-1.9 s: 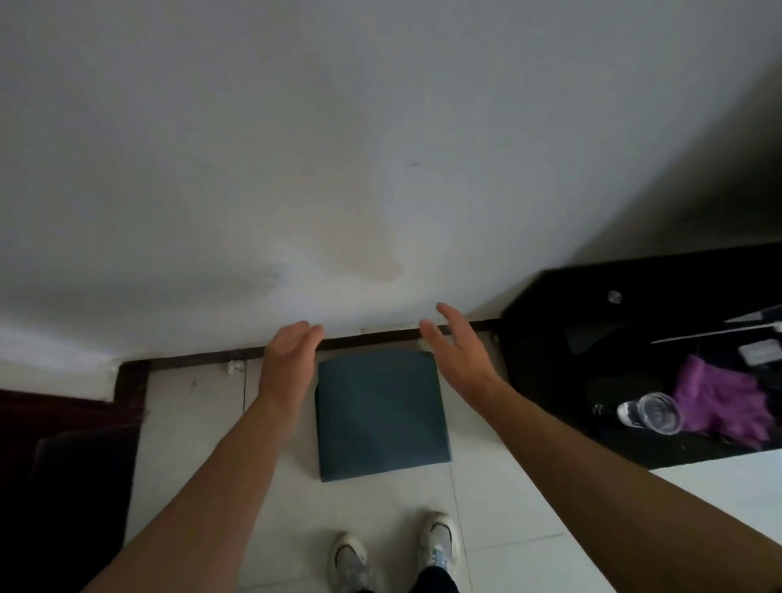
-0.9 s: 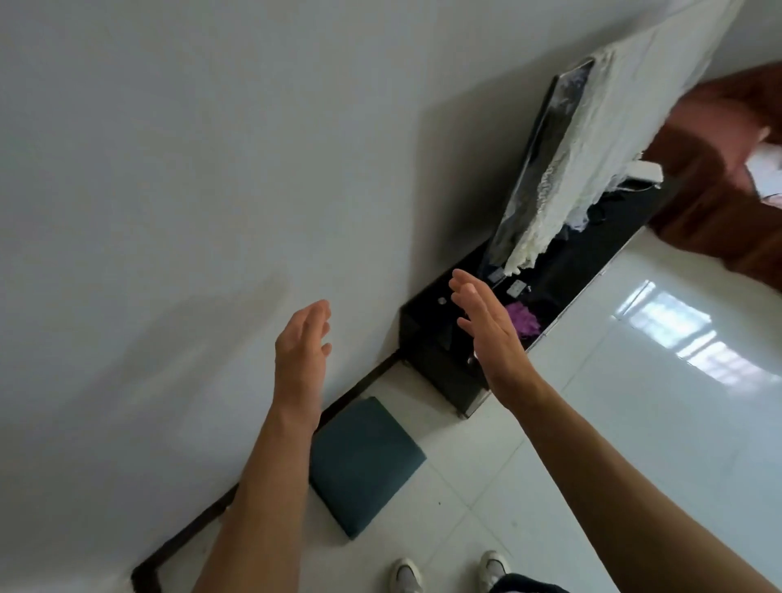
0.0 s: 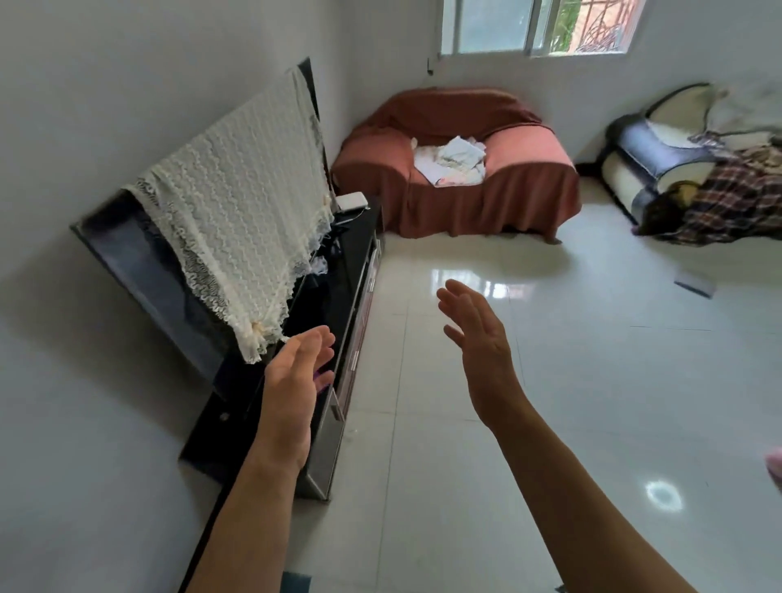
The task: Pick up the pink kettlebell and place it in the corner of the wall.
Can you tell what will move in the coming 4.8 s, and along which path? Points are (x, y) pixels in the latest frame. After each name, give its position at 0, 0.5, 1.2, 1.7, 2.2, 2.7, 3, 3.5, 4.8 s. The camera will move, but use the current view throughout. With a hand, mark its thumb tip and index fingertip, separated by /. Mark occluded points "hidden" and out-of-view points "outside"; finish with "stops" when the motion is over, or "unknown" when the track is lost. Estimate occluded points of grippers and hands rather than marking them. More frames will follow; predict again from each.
pink kettlebell: (776, 466) (776, 466) (776, 466) (776, 466) (776, 466) (776, 466) (776, 466) (776, 466) outside
left hand: (313, 338)/(332, 330) (550, 249)/(565, 253) (676, 191)/(692, 200) outside outside outside outside outside outside
right hand: (458, 297)/(445, 282) (704, 267)/(676, 259) outside outside outside outside outside outside outside

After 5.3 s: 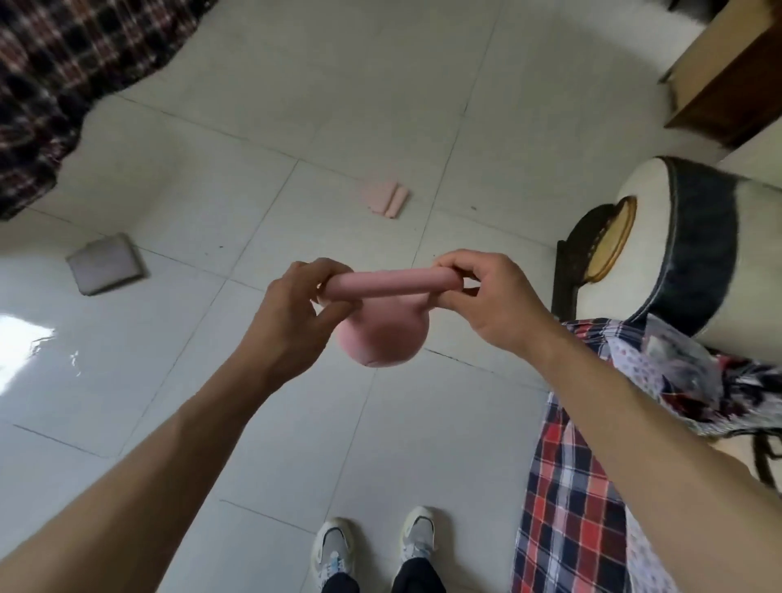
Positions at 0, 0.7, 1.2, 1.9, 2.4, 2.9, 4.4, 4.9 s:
pink kettlebell: (385, 318) outside hidden hidden hidden hidden hidden hidden

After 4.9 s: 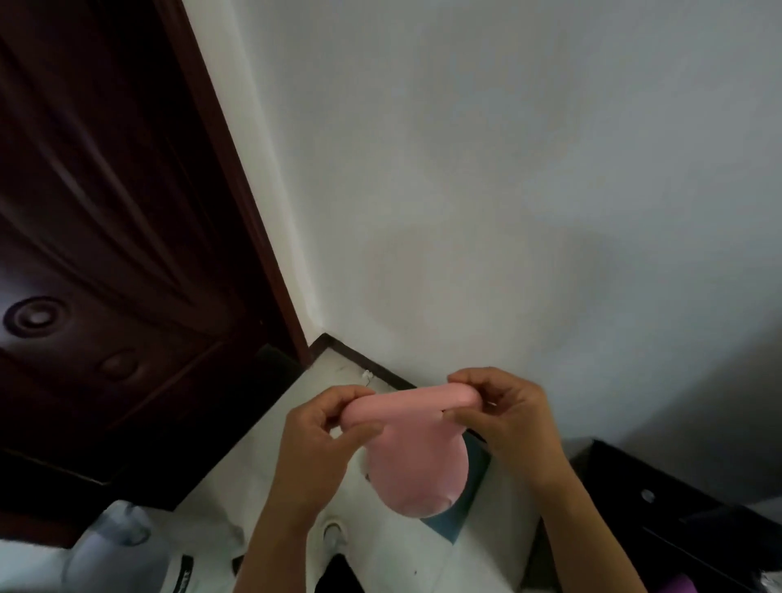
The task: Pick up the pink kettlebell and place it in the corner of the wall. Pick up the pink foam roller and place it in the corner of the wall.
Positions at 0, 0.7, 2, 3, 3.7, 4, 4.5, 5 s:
pink kettlebell: (415, 450) (355, 351) (377, 416) (329, 313) hidden hidden hidden hidden
left hand: (380, 430)/(376, 398) (332, 337)/(333, 326) (362, 409)/(366, 401) (319, 240)/(326, 248) (103, 61)/(130, 62) outside unknown
right hand: (449, 418)/(452, 385) (370, 341)/(365, 328) (386, 414)/(385, 406) (351, 248)/(360, 237) (202, 27)/(183, 33) outside unknown

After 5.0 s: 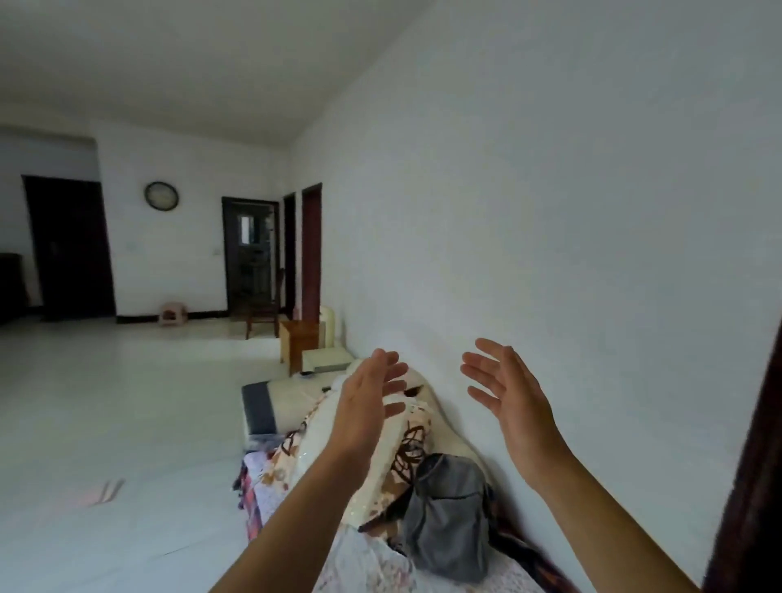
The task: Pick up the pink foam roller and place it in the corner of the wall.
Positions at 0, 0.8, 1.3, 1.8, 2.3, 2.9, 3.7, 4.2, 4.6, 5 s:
left hand: (377, 349)/(401, 355) (116, 344)/(141, 349) (73, 316)/(93, 320) (11, 290)/(33, 297) (51, 300)/(66, 304) (66, 298)/(79, 302) (45, 312)/(56, 314) (44, 332)/(52, 334) (47, 367)/(52, 370) (60, 434)/(63, 436)
right hand: (505, 347)/(473, 342) (240, 320)/(218, 320) (200, 294)/(182, 300) (135, 280)/(127, 286) (154, 284)/(144, 286) (145, 281)/(137, 286) (108, 289)/(105, 299) (96, 309)/(90, 320) (90, 349)/(82, 353) (100, 412)/(93, 417)

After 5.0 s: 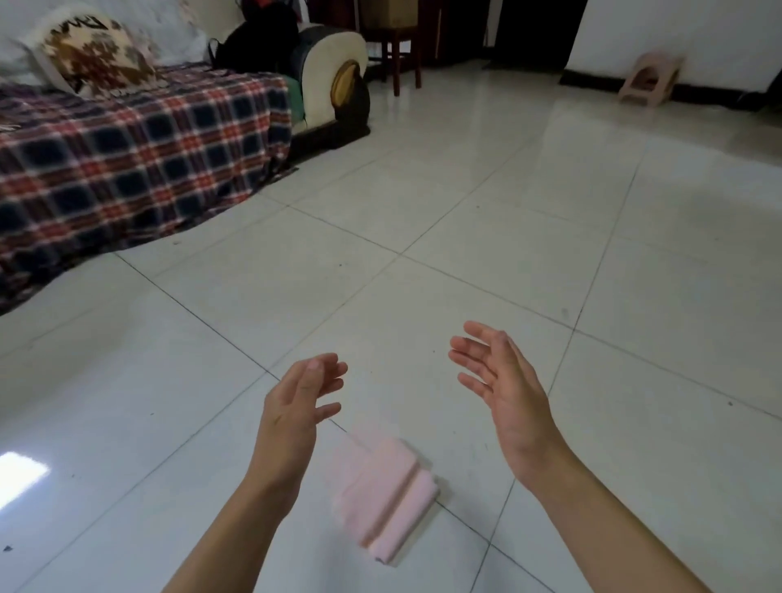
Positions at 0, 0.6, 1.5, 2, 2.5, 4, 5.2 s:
folded pale pink exercise band: (384, 495) (384, 495) (392, 498) (391, 475) (376, 292) hidden hidden
left hand: (311, 362)/(339, 356) (324, 456)/(338, 452) (379, 489)/(367, 475) (360, 466)/(353, 475) (319, 275)/(306, 291) unknown
right hand: (496, 329)/(462, 324) (424, 433)/(414, 432) (400, 498)/(410, 499) (414, 463)/(414, 461) (425, 268)/(426, 276) unknown

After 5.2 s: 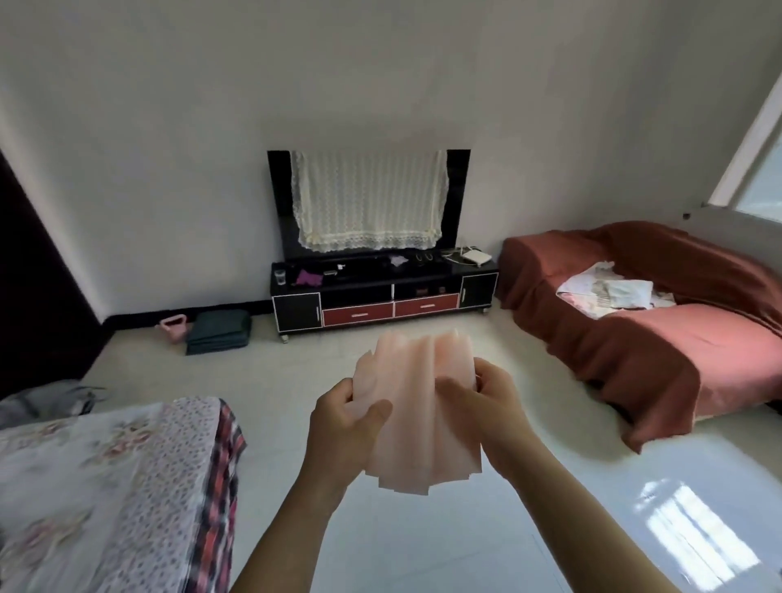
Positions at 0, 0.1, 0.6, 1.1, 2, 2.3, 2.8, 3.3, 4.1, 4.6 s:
folded pale pink exercise band: (417, 412) (395, 382) (328, 277) (257, 230) (215, 201) (188, 217) (158, 234) (133, 241) (138, 301) (151, 332)
left hand: (389, 403)/(383, 398) (369, 375)/(362, 372) (311, 271)/(304, 269) (241, 226)/(235, 225) (205, 197)/(201, 198) (177, 214)/(173, 217) (146, 230)/(144, 235) (123, 238)/(122, 244) (130, 304)/(128, 305) (143, 334)/(140, 335)
right hand: (444, 385)/(438, 374) (419, 360)/(414, 350) (345, 267)/(341, 261) (270, 221)/(268, 217) (224, 196)/(223, 194) (196, 212)/(195, 210) (167, 230)/(165, 228) (141, 238)/(140, 236) (145, 296)/(146, 297) (159, 328)/(159, 328)

